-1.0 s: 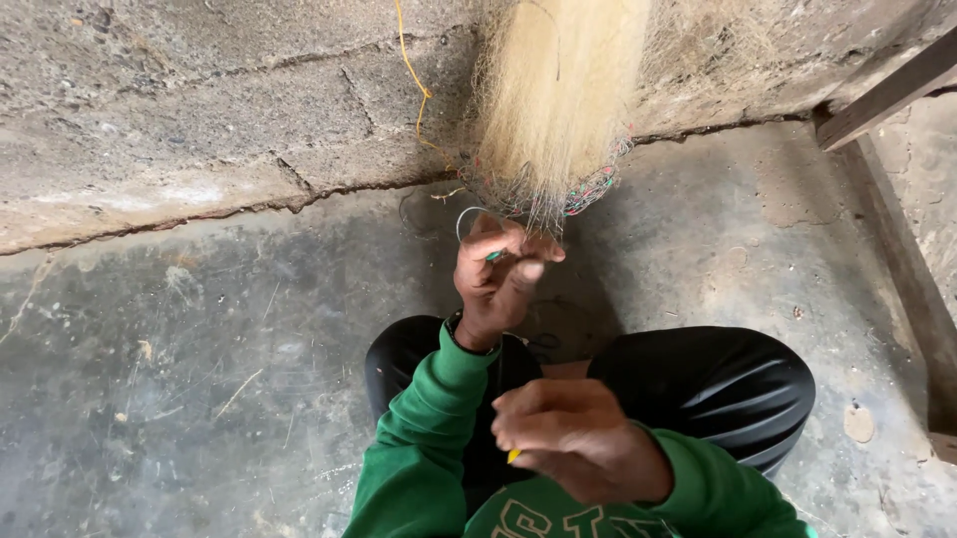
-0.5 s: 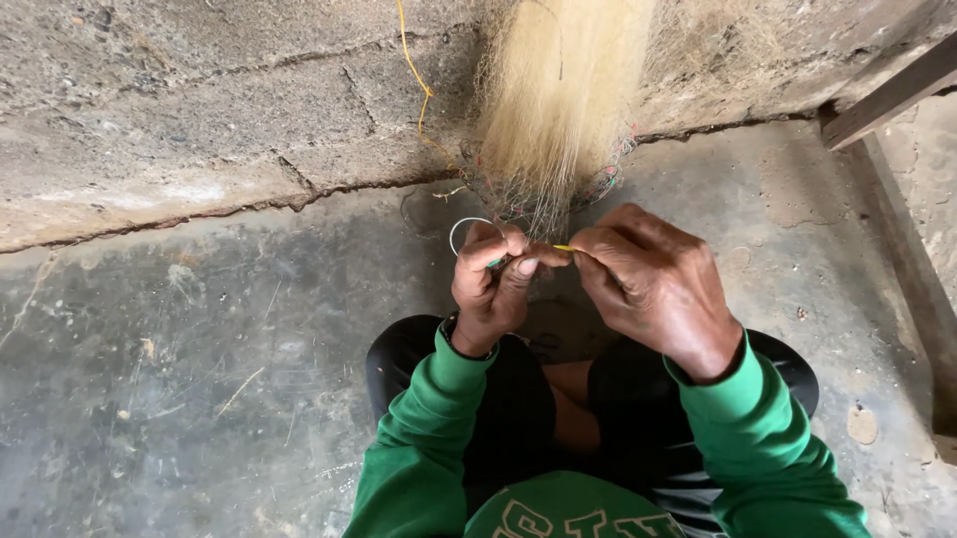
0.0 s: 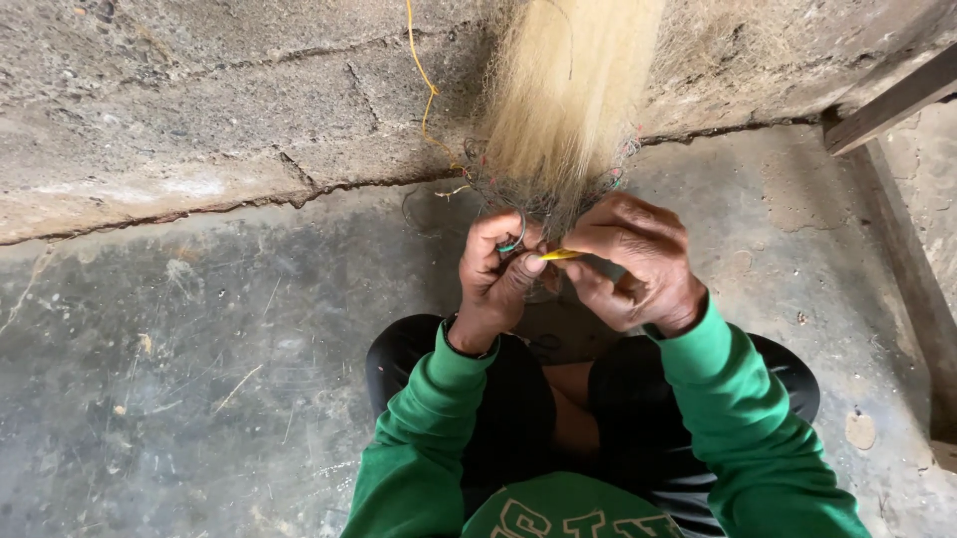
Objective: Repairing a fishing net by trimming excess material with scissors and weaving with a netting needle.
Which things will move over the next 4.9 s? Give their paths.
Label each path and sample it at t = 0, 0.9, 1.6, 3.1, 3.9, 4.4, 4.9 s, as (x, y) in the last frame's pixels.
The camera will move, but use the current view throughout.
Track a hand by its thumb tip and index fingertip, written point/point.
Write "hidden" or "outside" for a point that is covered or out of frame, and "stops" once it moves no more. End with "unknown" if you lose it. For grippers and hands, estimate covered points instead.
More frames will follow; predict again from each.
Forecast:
yellow netting needle: (568, 254) (769, 231) (538, 280) (490, 506) (465, 436) (498, 349) (532, 246)
left hand: (535, 260)/(525, 236) (539, 235)/(512, 218) (521, 254)/(515, 219) (534, 252)/(510, 228) (495, 244)/(477, 201) (476, 238)/(482, 215) (487, 240)/(487, 221)
right hand: (567, 261)/(559, 253) (720, 253)/(698, 223) (540, 280)/(540, 277) (504, 498)/(492, 483) (470, 434)/(468, 429) (509, 363)/(504, 345) (542, 244)/(532, 214)

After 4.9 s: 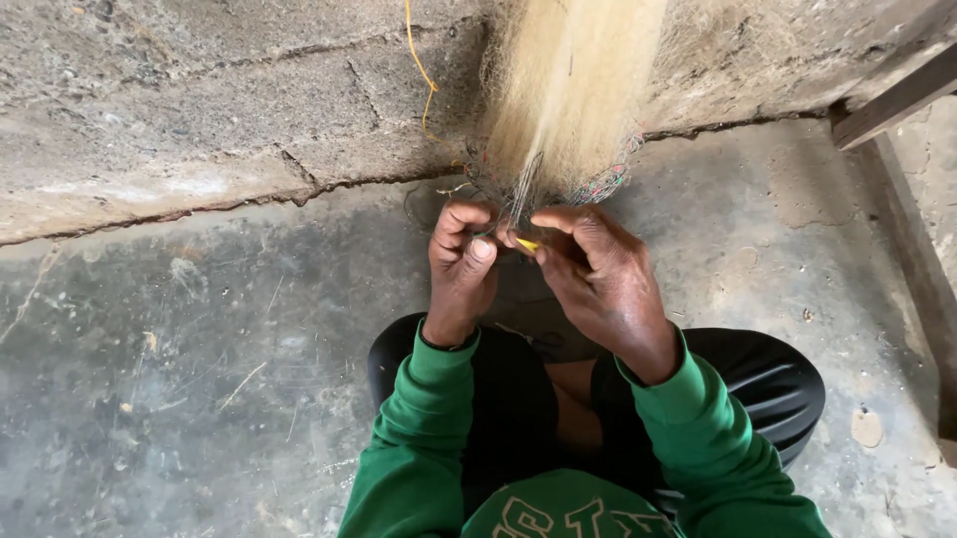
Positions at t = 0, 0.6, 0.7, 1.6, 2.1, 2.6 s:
left hand: (487, 242)/(487, 222) (491, 243)/(487, 224) (491, 243)/(487, 225) (488, 232)/(499, 221) (488, 233)/(503, 223) (491, 218)/(513, 232)
right hand: (542, 246)/(532, 215) (551, 238)/(556, 221) (550, 238)/(555, 223) (541, 238)/(552, 232) (546, 236)/(559, 236) (541, 239)/(557, 224)

